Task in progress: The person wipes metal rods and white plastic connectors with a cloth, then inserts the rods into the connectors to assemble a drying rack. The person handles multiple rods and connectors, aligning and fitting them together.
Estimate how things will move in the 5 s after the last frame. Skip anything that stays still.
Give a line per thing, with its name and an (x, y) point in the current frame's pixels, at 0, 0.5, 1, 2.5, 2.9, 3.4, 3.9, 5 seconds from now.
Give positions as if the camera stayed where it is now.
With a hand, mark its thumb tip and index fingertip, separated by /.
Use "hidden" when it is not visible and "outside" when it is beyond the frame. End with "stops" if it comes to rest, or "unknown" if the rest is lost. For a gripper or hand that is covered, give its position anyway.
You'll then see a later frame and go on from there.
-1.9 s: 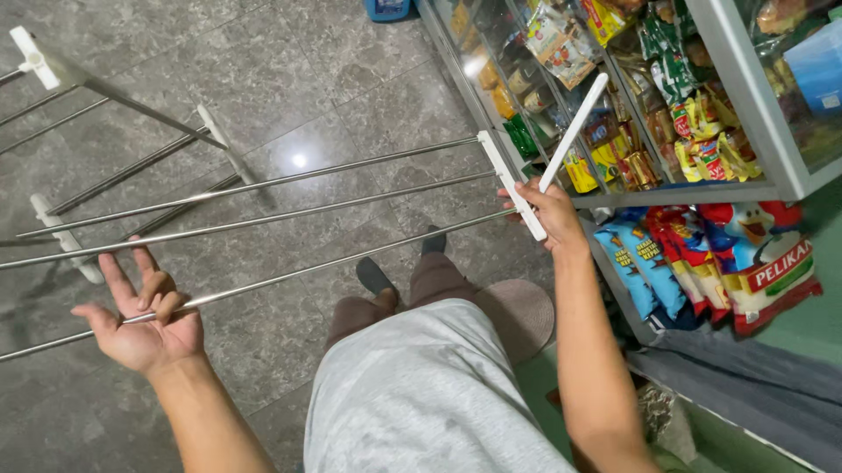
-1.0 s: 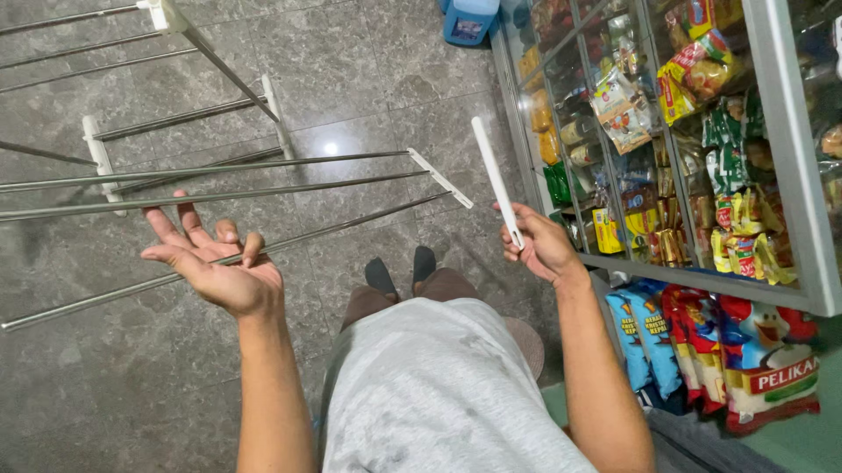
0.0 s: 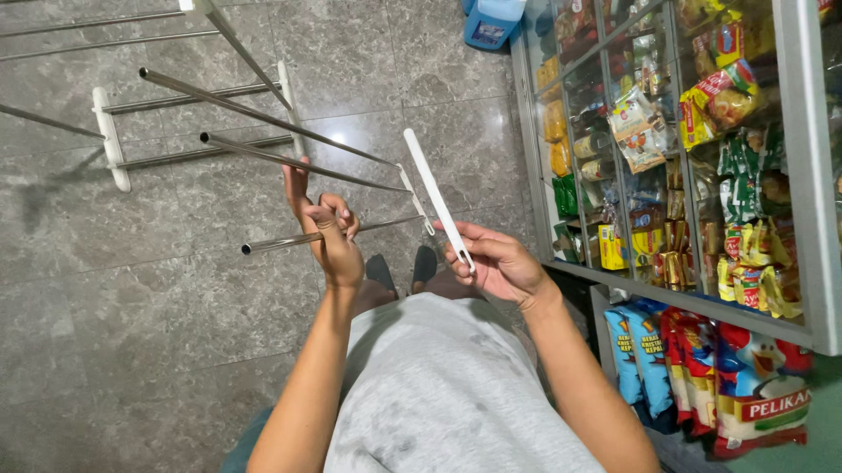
three metal rods joined by a white end connector: (316, 169) (339, 187) (335, 179) (367, 196) (350, 214) (338, 220) (327, 231) (403, 205)
white plastic connector bar: (438, 200) (419, 187) (399, 121) (476, 45) (465, 84) (455, 86) (438, 93) outside
left hand: (307, 206)/(285, 162) (367, 211)/(320, 179) (376, 208)/(331, 184) (367, 164)/(385, 140) (345, 146)/(375, 113) (333, 143)/(363, 101) (325, 157)/(350, 68) (82, 113)/(169, 76)
right hand: (468, 244)/(437, 224) (450, 233)/(422, 228) (427, 199)/(410, 190) (521, 104)/(498, 110) (538, 106)/(485, 65) (529, 100)/(460, 63) (534, 103)/(460, 66) (284, 60)/outside

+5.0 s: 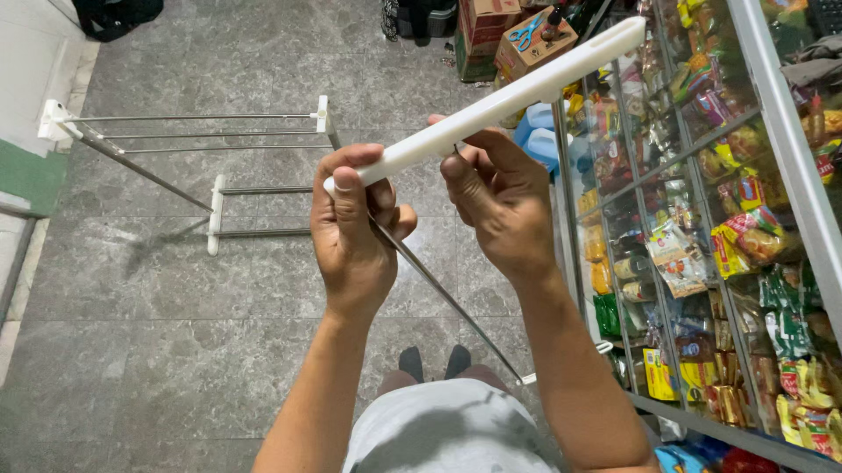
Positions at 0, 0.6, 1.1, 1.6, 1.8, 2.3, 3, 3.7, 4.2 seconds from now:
three metal rods joined by a white end connector: (507, 263) (511, 255) (525, 275) (541, 284) (550, 293) (564, 328) (563, 316) (561, 331) (557, 334)
white plastic connector bar: (487, 110) (425, 112) (429, 129) (431, 145) (435, 155) (424, 191) (417, 217) (422, 229) (430, 234)
left hand: (338, 175)/(379, 162) (368, 194)/(382, 157) (366, 212)/(393, 193) (369, 220)/(405, 207) (378, 225)/(412, 217) (407, 255)/(403, 255) (404, 279)/(408, 280) (405, 289)/(412, 272) (411, 293)/(414, 286)
right hand: (449, 162)/(438, 123) (410, 211)/(392, 184) (403, 224)/(394, 205) (411, 238)/(400, 217) (416, 242)/(412, 230) (416, 267)/(439, 267) (442, 232)/(437, 209) (449, 241)/(446, 227) (459, 246)/(452, 230)

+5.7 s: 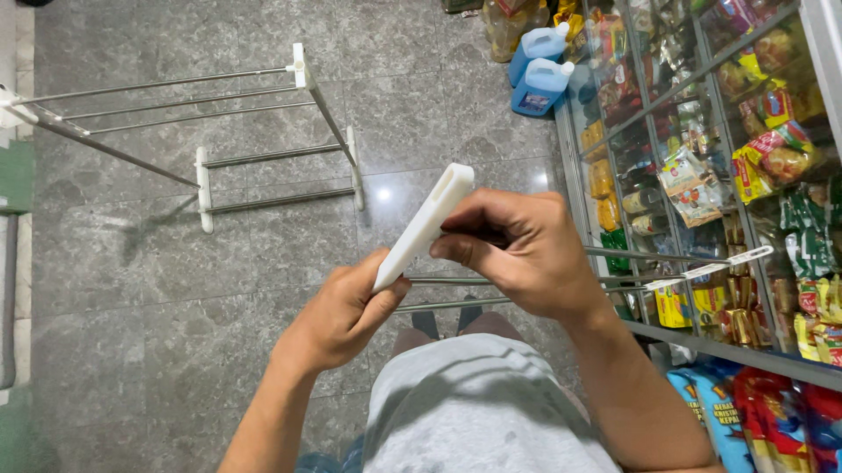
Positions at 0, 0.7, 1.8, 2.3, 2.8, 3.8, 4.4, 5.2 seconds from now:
three metal rods joined by a white end connector: (553, 280) (521, 254) (444, 253) (445, 237) (439, 232) (445, 200) stops
white plastic connector bar: (422, 229) (475, 225) (469, 239) (471, 244) (473, 239) (469, 204) stops
left hand: (405, 286)/(404, 281) (446, 274)/(427, 267) (435, 250)/(435, 239) (435, 248)/(437, 239) (442, 239)/(445, 232) (445, 208)/(448, 203) (438, 211)/(441, 206) (440, 212)/(441, 204)
right hand: (440, 249)/(441, 232) (467, 203)/(480, 201) (507, 227)/(505, 228) (505, 236)/(503, 237) (501, 234)/(508, 231) (478, 168)/(489, 153) (467, 162)/(480, 144) (455, 169)/(464, 151)

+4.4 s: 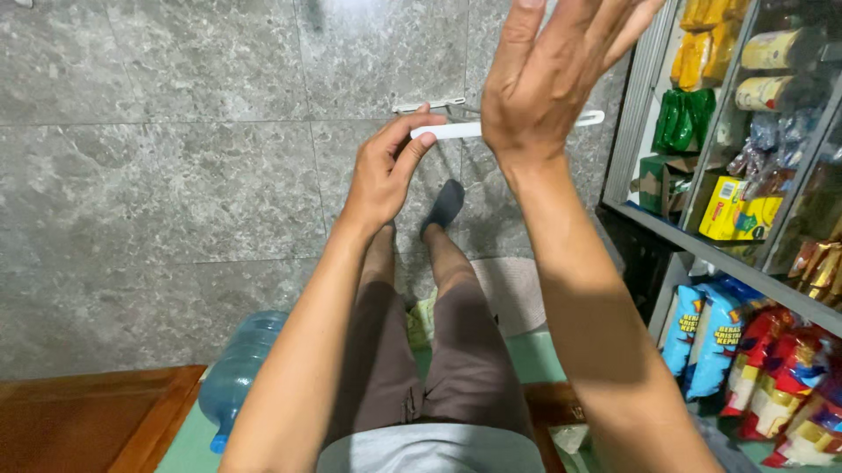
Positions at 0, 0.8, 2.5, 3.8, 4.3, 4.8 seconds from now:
three metal rods joined by a white end connector: (447, 118) (433, 112) (403, 128) (450, 136) (449, 99) (450, 91)
white plastic connector bar: (507, 125) (508, 117) (497, 116) (513, 124) (513, 98) (495, 92)
left hand: (429, 138)/(437, 124) (434, 139)/(437, 118) (414, 144)/(418, 134) (431, 153)/(434, 129) (444, 121)/(450, 98) (438, 114)/(439, 88)
right hand: (516, 20)/outside (483, 31)/outside (383, 34)/outside (444, 28)/outside unknown

